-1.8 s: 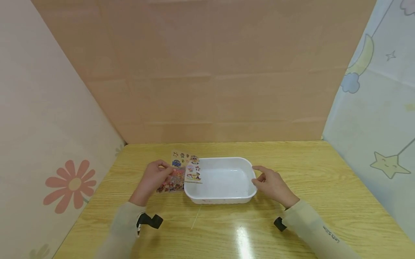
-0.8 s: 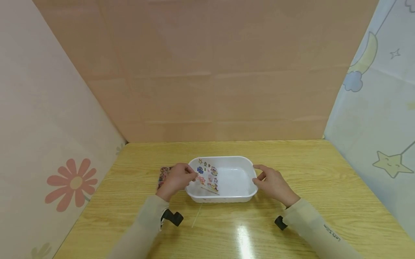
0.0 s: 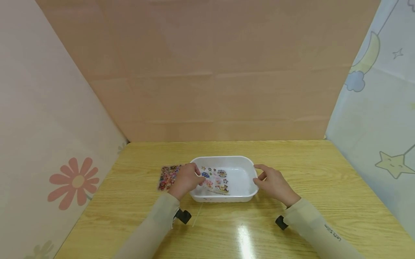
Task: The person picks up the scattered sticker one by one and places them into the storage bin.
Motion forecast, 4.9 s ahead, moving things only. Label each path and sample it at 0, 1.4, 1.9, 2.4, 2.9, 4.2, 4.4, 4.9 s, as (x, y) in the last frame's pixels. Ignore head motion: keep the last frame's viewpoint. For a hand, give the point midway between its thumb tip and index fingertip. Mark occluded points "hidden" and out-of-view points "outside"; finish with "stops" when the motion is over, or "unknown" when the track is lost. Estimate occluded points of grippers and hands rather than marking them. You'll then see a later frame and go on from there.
clear sticker sheet with blue and red cartoons and stars: (215, 181) (223, 183) stops
left hand: (204, 180) (187, 171) (173, 176) (168, 184) (169, 182) (172, 185) (171, 183) (166, 180)

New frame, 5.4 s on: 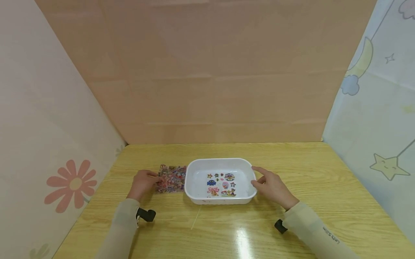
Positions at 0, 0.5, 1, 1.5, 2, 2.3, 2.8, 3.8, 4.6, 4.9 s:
clear sticker sheet with round red and pink cartoons: (172, 178) (171, 176) (171, 176) (168, 172) (168, 161) (175, 160) (191, 164) (207, 179) (220, 184) (229, 185)
left hand: (159, 179) (159, 178) (157, 177) (155, 173) (156, 166) (164, 167) (179, 170) (201, 181) stops

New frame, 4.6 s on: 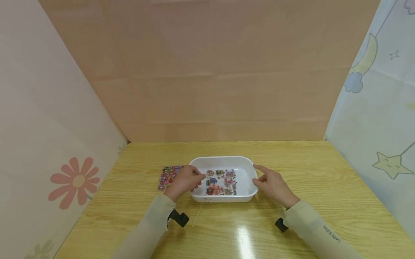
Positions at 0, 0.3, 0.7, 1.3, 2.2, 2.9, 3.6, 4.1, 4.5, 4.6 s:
clear sticker sheet with round red and pink cartoons: (221, 182) (230, 183) stops
left hand: (206, 180) (206, 180) (204, 177) (183, 171) (173, 185) (171, 186) (172, 184) (170, 180) (166, 177) (167, 177)

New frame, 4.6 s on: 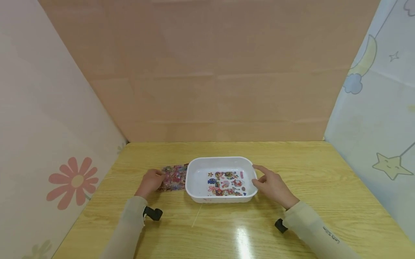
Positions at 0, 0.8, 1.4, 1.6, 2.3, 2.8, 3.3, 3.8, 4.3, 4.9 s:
clear sticker sheet with pink cartoon characters: (173, 177) (174, 160) (189, 158) (197, 164) (208, 176) (218, 179) (220, 182) stops
left hand: (166, 177) (163, 158) (178, 160) (188, 166) (203, 176) (206, 182) (205, 185) (206, 184) (206, 177) (182, 170)

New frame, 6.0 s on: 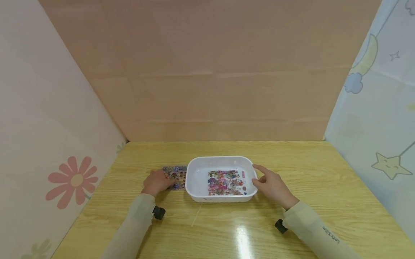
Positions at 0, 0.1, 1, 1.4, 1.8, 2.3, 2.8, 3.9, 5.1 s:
clear sticker sheet with small blue and purple cartoons: (174, 178) (174, 178) (174, 178) (174, 178) (174, 178) (172, 174) (172, 174) (171, 174) (169, 155)
left hand: (173, 186) (173, 186) (173, 186) (172, 185) (172, 185) (171, 183) (167, 174) (160, 174) (157, 156)

